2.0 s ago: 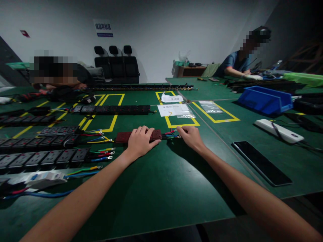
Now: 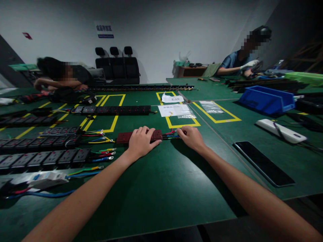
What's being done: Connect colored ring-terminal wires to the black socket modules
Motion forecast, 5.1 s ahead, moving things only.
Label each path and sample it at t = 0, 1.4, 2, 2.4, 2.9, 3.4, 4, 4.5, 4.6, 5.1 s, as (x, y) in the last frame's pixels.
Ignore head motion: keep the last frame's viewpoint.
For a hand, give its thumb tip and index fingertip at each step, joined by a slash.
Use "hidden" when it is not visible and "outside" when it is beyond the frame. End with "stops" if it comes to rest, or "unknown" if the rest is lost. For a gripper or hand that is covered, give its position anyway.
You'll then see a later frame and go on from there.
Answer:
right hand: (178, 129)/(183, 138) (181, 128)/(183, 136) (183, 127)/(184, 137) (184, 126)/(183, 138) (183, 127)/(184, 137) (180, 129)/(182, 139) stops

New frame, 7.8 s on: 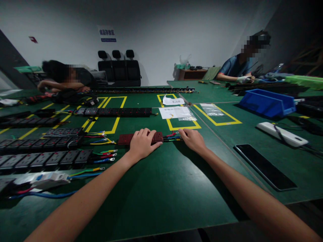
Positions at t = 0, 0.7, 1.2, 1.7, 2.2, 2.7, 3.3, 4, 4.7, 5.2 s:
right hand: (179, 130)/(183, 139) (179, 130)/(183, 139) (179, 130)/(183, 140) (179, 130)/(184, 140) (179, 130)/(184, 139) (179, 130)/(183, 139) (179, 130)/(183, 140) (180, 128)/(183, 137) (177, 133)/(178, 134) (178, 132)/(178, 130)

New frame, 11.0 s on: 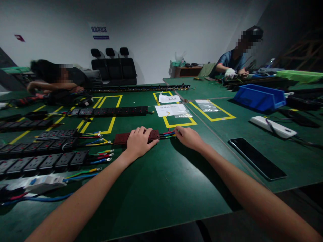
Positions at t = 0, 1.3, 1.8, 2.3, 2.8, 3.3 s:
right hand: (176, 132)/(175, 133) (176, 132)/(174, 132) (176, 128)/(174, 127) (174, 123)/(172, 126) (175, 123)/(173, 126) (174, 124)/(177, 133)

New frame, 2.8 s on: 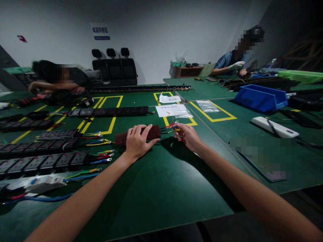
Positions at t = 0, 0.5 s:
right hand: (175, 124)/(174, 127) (174, 125)/(178, 133)

